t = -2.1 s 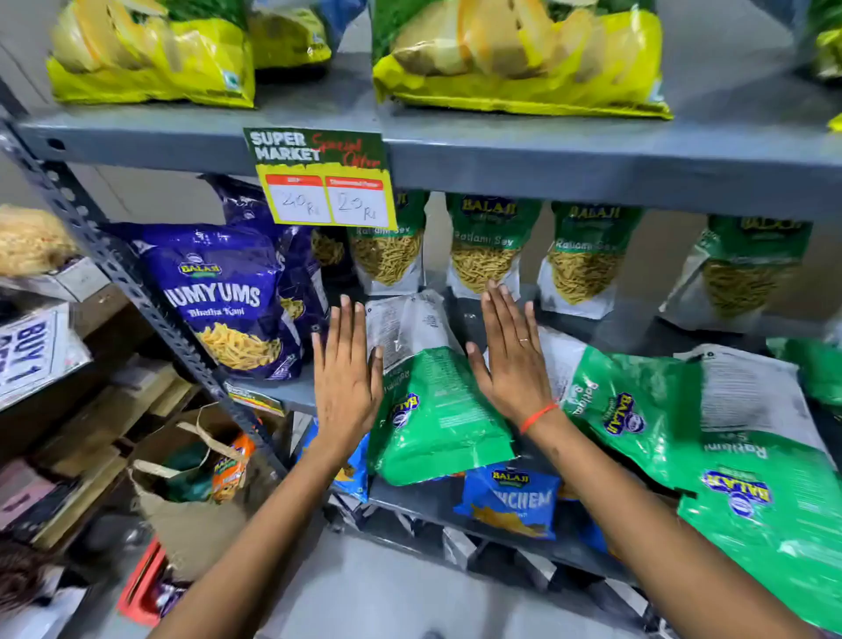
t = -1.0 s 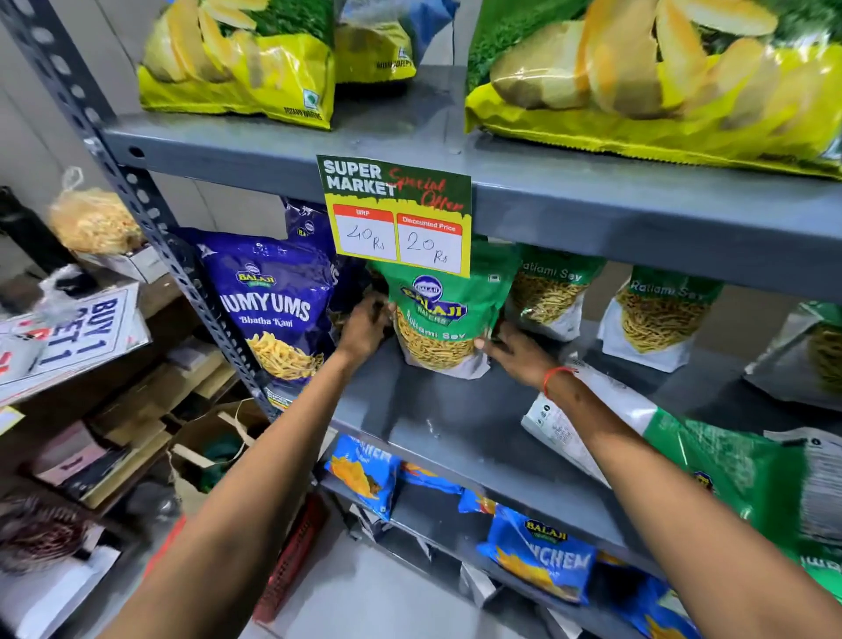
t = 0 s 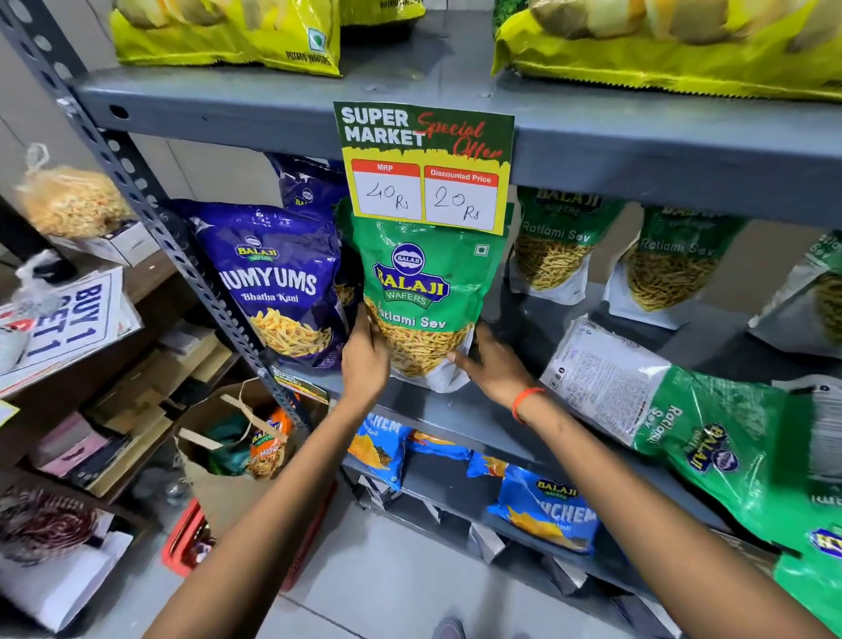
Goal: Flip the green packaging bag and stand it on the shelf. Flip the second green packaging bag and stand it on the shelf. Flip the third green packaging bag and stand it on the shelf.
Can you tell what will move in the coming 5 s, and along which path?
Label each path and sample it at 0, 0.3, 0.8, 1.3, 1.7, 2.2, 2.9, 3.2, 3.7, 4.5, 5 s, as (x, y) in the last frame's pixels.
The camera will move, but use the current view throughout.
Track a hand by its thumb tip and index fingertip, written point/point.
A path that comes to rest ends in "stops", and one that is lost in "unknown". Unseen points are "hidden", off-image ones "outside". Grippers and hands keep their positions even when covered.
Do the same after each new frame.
green Balaji Ratlami Sev bag: (671, 415) (671, 415) (624, 409) (644, 378) (627, 305) (576, 292) (601, 320) stops
green Balaji Ratlami Sev bag: (816, 514) (816, 514) (816, 514) (816, 514) (816, 514) (816, 514) (816, 514) (816, 514) (833, 533) outside (840, 389)
left hand: (374, 328)/(368, 301) (427, 369)/(422, 313) (639, 460)/(641, 405) (620, 399)/(634, 371) (552, 308)/(560, 325) (575, 354)/(551, 324) (581, 360)/(530, 326) (699, 421)/(704, 367) (800, 498)/(809, 465) (796, 380)/(765, 388) (774, 391)/(787, 412)
right hand: (452, 355)/(466, 332) (520, 350)/(526, 317) (681, 378)/(684, 376) (743, 378)/(736, 386) (741, 316)/(757, 315) (612, 374)/(619, 322) (645, 396)/(641, 369) (717, 427)/(702, 399) outside outside outside

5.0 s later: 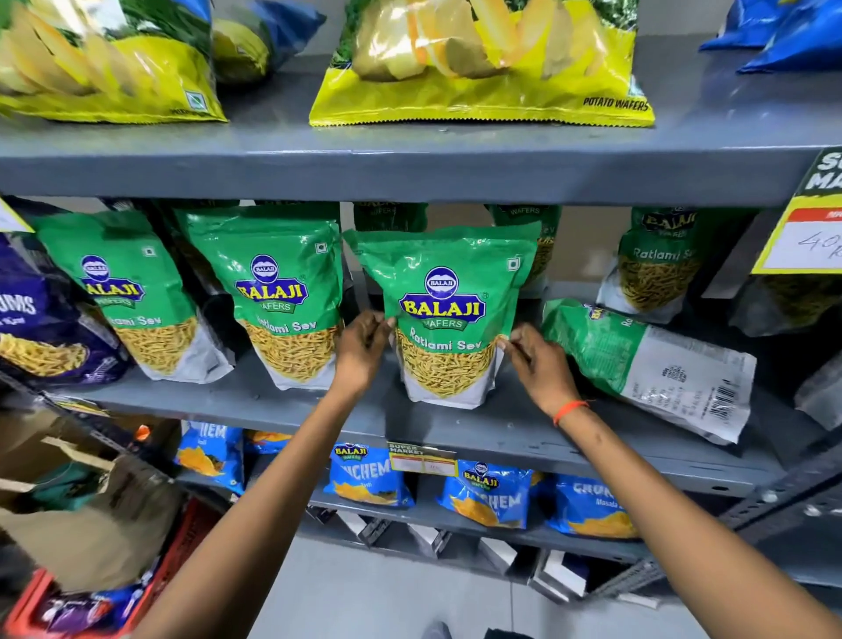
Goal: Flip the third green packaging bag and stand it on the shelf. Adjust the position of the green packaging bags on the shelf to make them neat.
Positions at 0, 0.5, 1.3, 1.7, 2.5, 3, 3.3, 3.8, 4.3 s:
green Balaji Ratlami Sev bag: (651, 366) (651, 366) (626, 361) (630, 328) (625, 307) (621, 333) (616, 325) (621, 324) (625, 322)
left hand: (394, 324)/(388, 335) (429, 373)/(412, 334) (555, 375)/(549, 346) (584, 391)/(575, 365) (636, 381)/(615, 331) (646, 399)/(603, 349) (649, 389)/(607, 338) (630, 405)/(608, 355) (645, 364)/(577, 322)
right hand: (501, 344)/(511, 351) (460, 371)/(474, 350) (588, 401)/(599, 386) (659, 306)/(648, 304) (707, 330)/(688, 328) (735, 347)/(697, 340) (726, 363)/(730, 363) (740, 360)/(722, 361) (787, 340)/(775, 324)

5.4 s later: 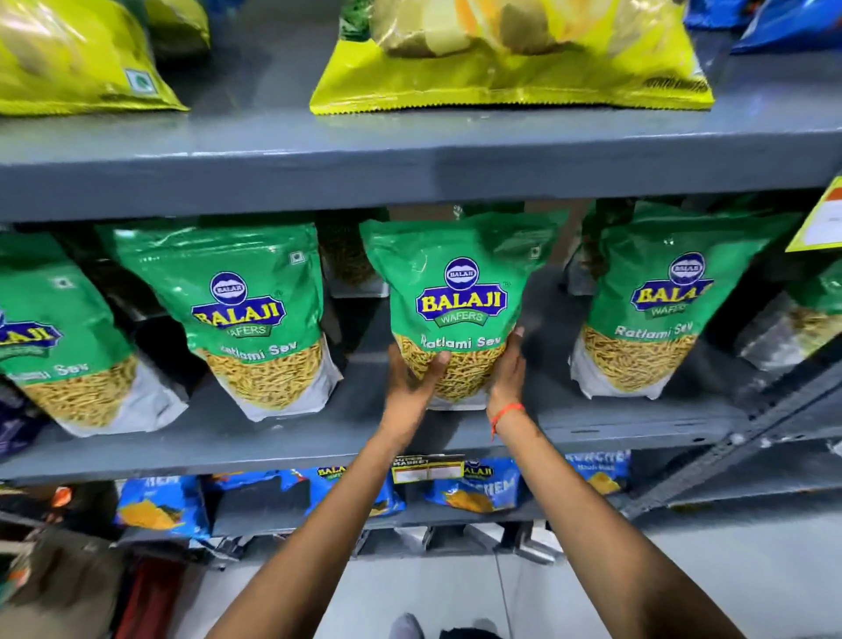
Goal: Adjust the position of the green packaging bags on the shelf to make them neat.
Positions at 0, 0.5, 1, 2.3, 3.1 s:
green Balaji Ratlami Sev bag: (59, 343) (59, 343) (59, 343) (80, 342) (68, 345)
green Balaji Ratlami Sev bag: (243, 319) (243, 319) (256, 316) stops
left hand: (459, 359)/(424, 336) (371, 311)/(314, 278) (221, 346)/(186, 334) (13, 371)/(15, 366) outside/(17, 375)
right hand: (516, 326)/(485, 327) (479, 282)/(503, 240) (325, 314)/(337, 302) (143, 342)/(137, 338) (135, 340)/(128, 343)

